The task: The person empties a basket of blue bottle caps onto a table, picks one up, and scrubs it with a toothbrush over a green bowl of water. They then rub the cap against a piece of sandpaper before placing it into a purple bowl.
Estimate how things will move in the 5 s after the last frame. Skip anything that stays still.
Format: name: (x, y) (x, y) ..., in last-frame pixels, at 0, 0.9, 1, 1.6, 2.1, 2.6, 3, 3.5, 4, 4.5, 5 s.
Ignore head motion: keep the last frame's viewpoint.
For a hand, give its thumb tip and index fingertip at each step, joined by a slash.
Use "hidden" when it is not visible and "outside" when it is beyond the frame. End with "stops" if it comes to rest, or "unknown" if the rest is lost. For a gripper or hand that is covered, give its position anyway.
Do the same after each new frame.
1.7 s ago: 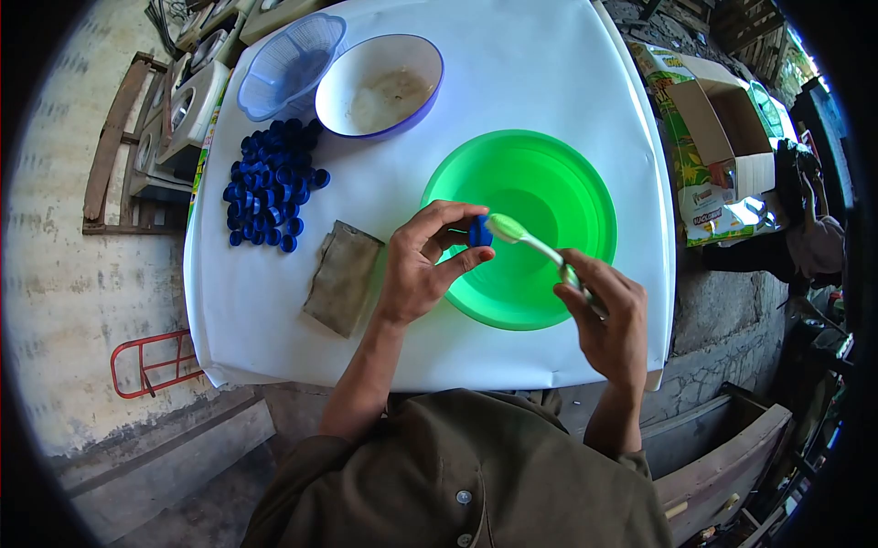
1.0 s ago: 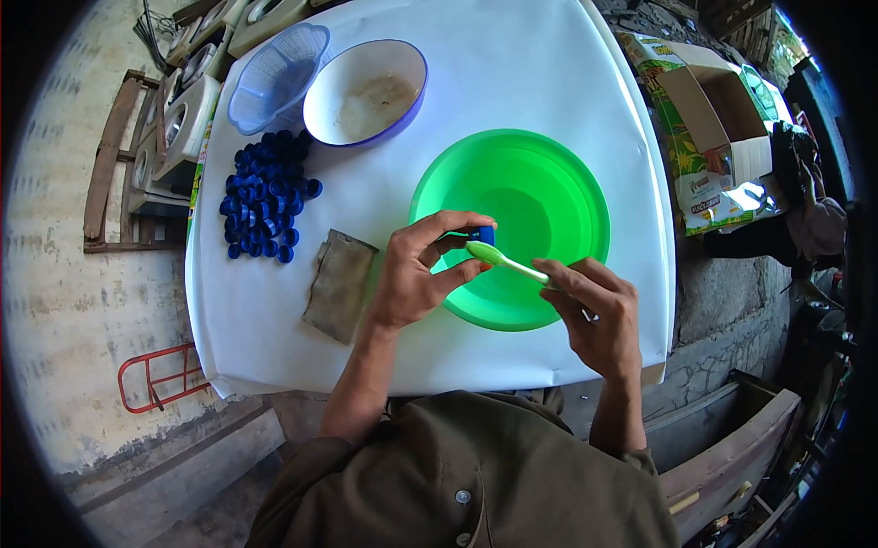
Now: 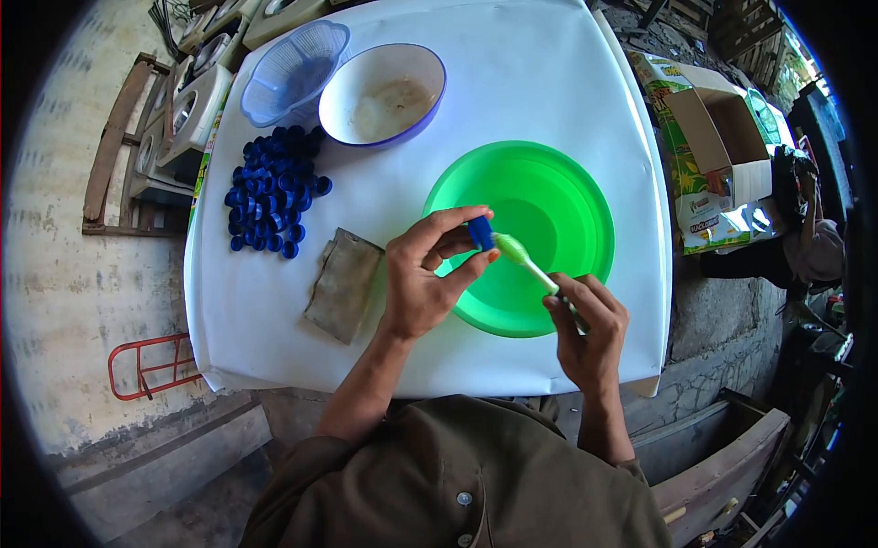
blue bottle cap: (481, 233) (488, 243) (486, 245) (485, 252) (483, 250) (483, 246) (479, 244) (482, 246) (482, 251) (471, 243) (479, 258)
left hand: (488, 254)/(484, 210) (493, 260)/(486, 219) (494, 261)/(487, 219) (491, 276)/(491, 233) (477, 270)/(476, 223) (480, 267)/(475, 223) (473, 263)/(472, 222) (470, 261)/(473, 218) (469, 267)/(476, 222) (461, 259)/(452, 217) (471, 272)/(456, 223)

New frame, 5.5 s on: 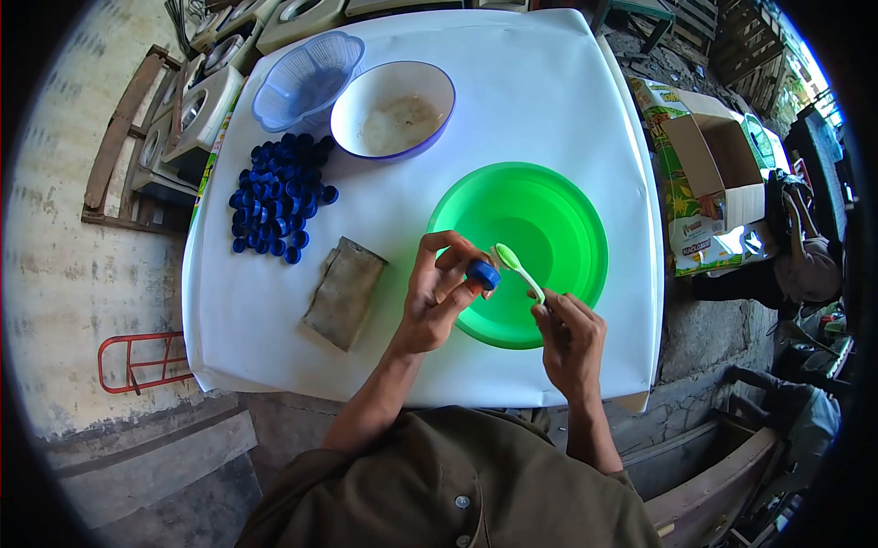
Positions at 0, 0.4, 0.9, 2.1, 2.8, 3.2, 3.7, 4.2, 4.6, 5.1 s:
green and white toothbrush: (531, 284) (539, 283) (527, 298) (531, 291) (567, 273) (558, 290) (558, 286) (568, 263) (534, 274) (540, 269)
blue bottle cap: (483, 274) (483, 276) (478, 275) (478, 256) (501, 263) (497, 258) (499, 249) (495, 236) (498, 245) (503, 244)
left hand: (474, 287)/(463, 242) (476, 296)/(463, 240) (476, 293)/(460, 248) (471, 273)/(471, 231) (498, 268)/(507, 252) (488, 263)/(501, 249) (493, 257)/(503, 236) (482, 241)/(494, 215) (489, 251)/(500, 222) (488, 255)/(498, 221)
right hand: (535, 309)/(539, 294) (544, 314)/(547, 298) (534, 322)/(537, 305) (532, 315)/(536, 297) (582, 299)/(583, 282) (577, 305)/(572, 298) (574, 305)/(574, 291) (572, 300)/(580, 284) (541, 302)/(542, 280) (545, 296)/(547, 274)

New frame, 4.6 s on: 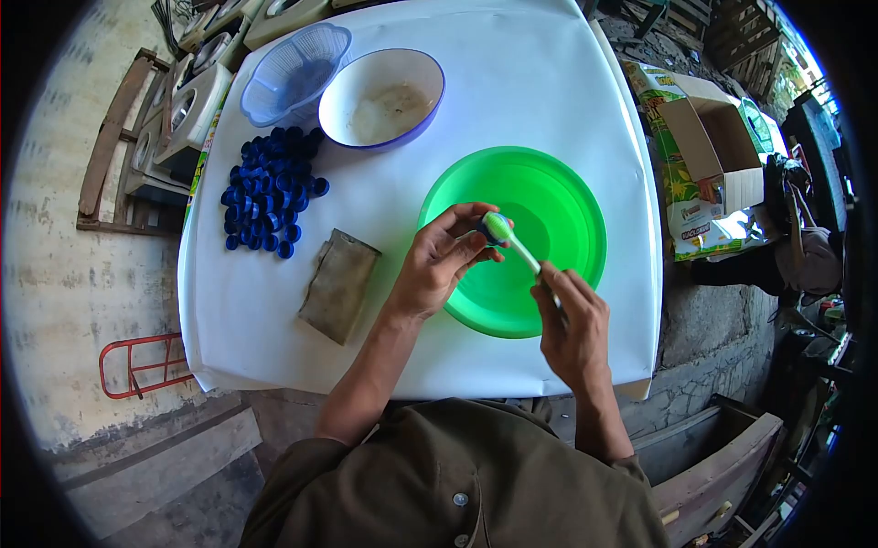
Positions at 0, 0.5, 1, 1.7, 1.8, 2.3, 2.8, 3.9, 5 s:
green and white toothbrush: (530, 260) (536, 255) (576, 240) (600, 228) (595, 228) (578, 245) (536, 242) (476, 251) (468, 257)
blue bottle cap: (491, 232) (496, 230) (496, 231) (519, 261) (491, 265) (346, 285) (331, 300) (335, 279) (343, 283)
left hand: (482, 238)/(493, 208) (481, 241)/(491, 207) (501, 248)/(500, 212) (512, 283)/(530, 251) (507, 279)/(524, 250) (355, 292)/(344, 271) (342, 304)/(326, 290) (341, 293)/(332, 285) (350, 298)/(338, 277)
right hand: (538, 289)/(538, 266) (542, 282)/(544, 260) (576, 272)/(581, 254) (596, 264)/(594, 242) (594, 265)/(592, 243) (584, 279)/(582, 261) (548, 274)/(541, 257) (480, 286)/(479, 264) (473, 289)/(471, 268)

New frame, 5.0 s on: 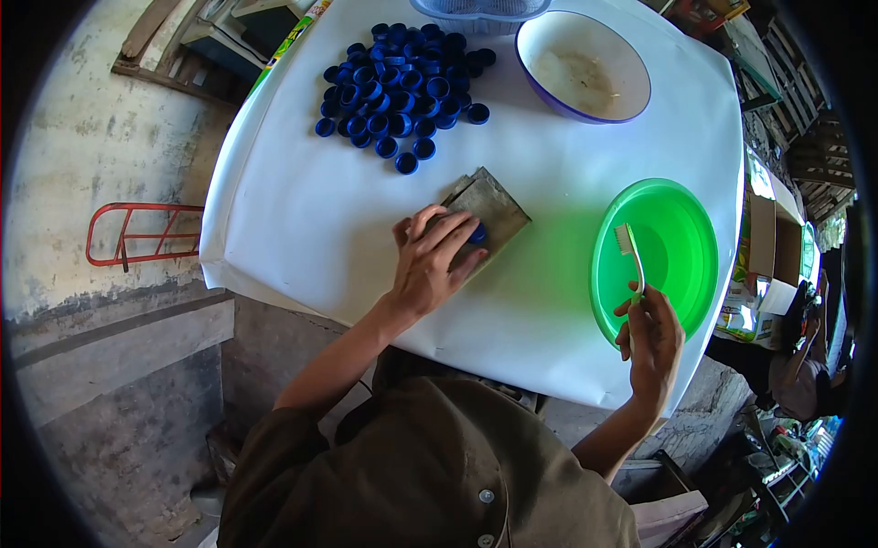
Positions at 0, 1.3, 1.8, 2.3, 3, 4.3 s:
green and white toothbrush: (639, 274) (650, 290) (648, 291) (654, 305) (648, 304) (680, 291)
blue bottle cap: (476, 233) hidden (469, 212) (473, 219) (494, 229) (610, 78)
left hand: (475, 251)/(475, 224) (500, 269)/(514, 254) (473, 226)/(474, 200) (481, 230)/(475, 212) (500, 246)/(500, 228) (614, 62)/(604, 64)
right hand: (635, 305)/(634, 284) (648, 322)/(646, 301) (647, 323)/(645, 303) (652, 334)/(648, 315) (648, 335)/(646, 315) (675, 322)/(673, 305)

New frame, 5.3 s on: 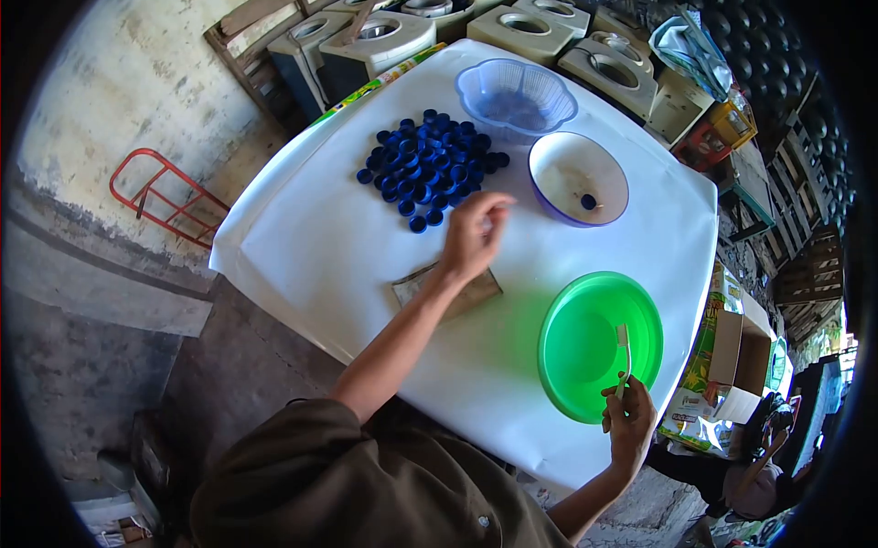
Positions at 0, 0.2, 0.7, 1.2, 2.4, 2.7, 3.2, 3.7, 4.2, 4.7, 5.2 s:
green and white toothbrush: (627, 363) (621, 364) (617, 385) (603, 406) (655, 383) (651, 381) (654, 375) (656, 370) (644, 367) (640, 365) (630, 364)
blue bottle cap: (417, 225) (417, 225) (419, 223) (423, 229) (582, 355) (568, 356) (597, 342) (574, 354) (597, 337) (604, 339) (607, 334)
left hand: (505, 211)/(510, 201) (415, 234)/(409, 219) (426, 232)/(415, 219) (431, 237)/(421, 223) (574, 364)/(589, 347) (562, 358)/(572, 341) (589, 354)/(603, 339) (563, 357)/(577, 346) (595, 351)/(608, 331) (603, 352)/(612, 329) (615, 316)/(607, 333)
right hand: (614, 394)/(623, 374) (604, 400)/(613, 375) (598, 420)/(610, 395) (579, 439)/(594, 417) (643, 412)/(649, 398) (639, 412)/(645, 396) (644, 407)/(648, 391) (647, 401)/(649, 385) (638, 400)/(644, 383) (632, 398)/(639, 382) (628, 399)/(641, 368)

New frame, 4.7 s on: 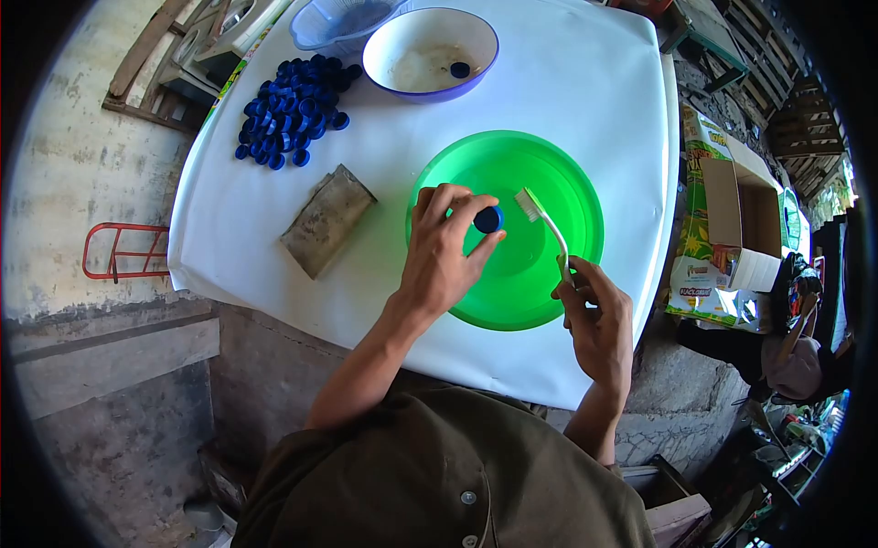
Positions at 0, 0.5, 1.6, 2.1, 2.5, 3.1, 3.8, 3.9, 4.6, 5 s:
green and white toothbrush: (560, 240) (533, 243) (528, 252) (522, 255) (517, 252) (520, 245) (511, 253) (515, 251) (519, 255) (514, 261)
blue bottle cap: (488, 218) (476, 210) (471, 224) (474, 229) (480, 218) (477, 213) (479, 207) (478, 204) (467, 229) (464, 228)
left hand: (498, 235)/(493, 202) (466, 183)/(487, 209) (470, 192)/(475, 229) (476, 196)/(473, 233) (473, 190)/(490, 218) (469, 202)/(486, 202) (466, 206)/(486, 195) (467, 205)/(487, 192) (456, 229)/(473, 209) (457, 238)/(471, 206)
right hand: (560, 288)/(567, 264) (548, 291)/(549, 245) (546, 300)/(539, 254) (543, 300)/(530, 259) (537, 298)/(526, 252) (539, 292)/(532, 247) (522, 307)/(518, 257) (527, 306)/(523, 255) (547, 299)/(534, 257) (532, 306)/(525, 262)

